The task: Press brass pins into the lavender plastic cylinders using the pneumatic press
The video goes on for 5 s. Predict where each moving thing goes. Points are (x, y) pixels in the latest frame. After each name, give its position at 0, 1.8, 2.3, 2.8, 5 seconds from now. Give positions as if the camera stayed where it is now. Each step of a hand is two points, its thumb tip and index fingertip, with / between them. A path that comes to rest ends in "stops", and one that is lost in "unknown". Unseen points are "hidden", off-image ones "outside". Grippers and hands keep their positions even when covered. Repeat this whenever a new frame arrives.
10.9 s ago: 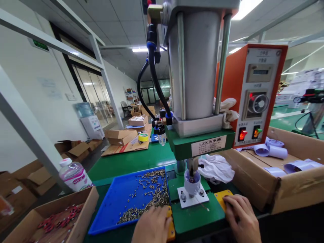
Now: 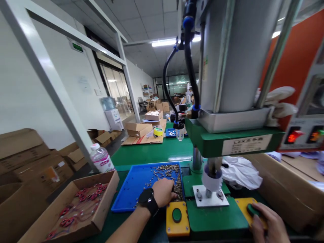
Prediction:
lavender plastic cylinder: hidden hidden (319, 139) (213, 170) (208, 179)
right hand: (253, 216)/(252, 205) (310, 129)/(312, 127) (295, 133)/(295, 126) (213, 170)/(211, 156) (253, 212)/(247, 203)

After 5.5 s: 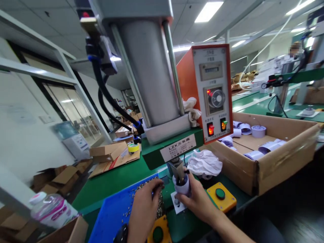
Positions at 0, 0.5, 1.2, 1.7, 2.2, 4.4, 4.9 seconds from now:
left hand: (160, 186)/(165, 184) (179, 177)/(181, 177) (177, 177)/(177, 174) (175, 176)/(177, 176) outside/(165, 237) (159, 198)/(163, 198) unknown
right hand: (180, 193)/(181, 167) (179, 195)/(177, 169) (178, 193)/(174, 171) (183, 194)/(182, 169) (221, 204)/(219, 196) unknown

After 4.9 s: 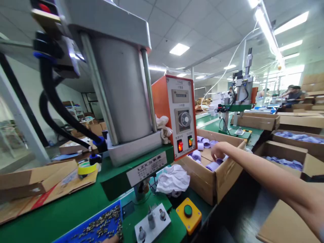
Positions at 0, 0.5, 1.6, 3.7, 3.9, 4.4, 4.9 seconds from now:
lavender plastic cylinder: (217, 155) (210, 139) (150, 206) (151, 216) stops
right hand: (204, 142)/(206, 139) (207, 141)/(209, 138) (148, 224)/(149, 213) (194, 227)/(188, 221) stops

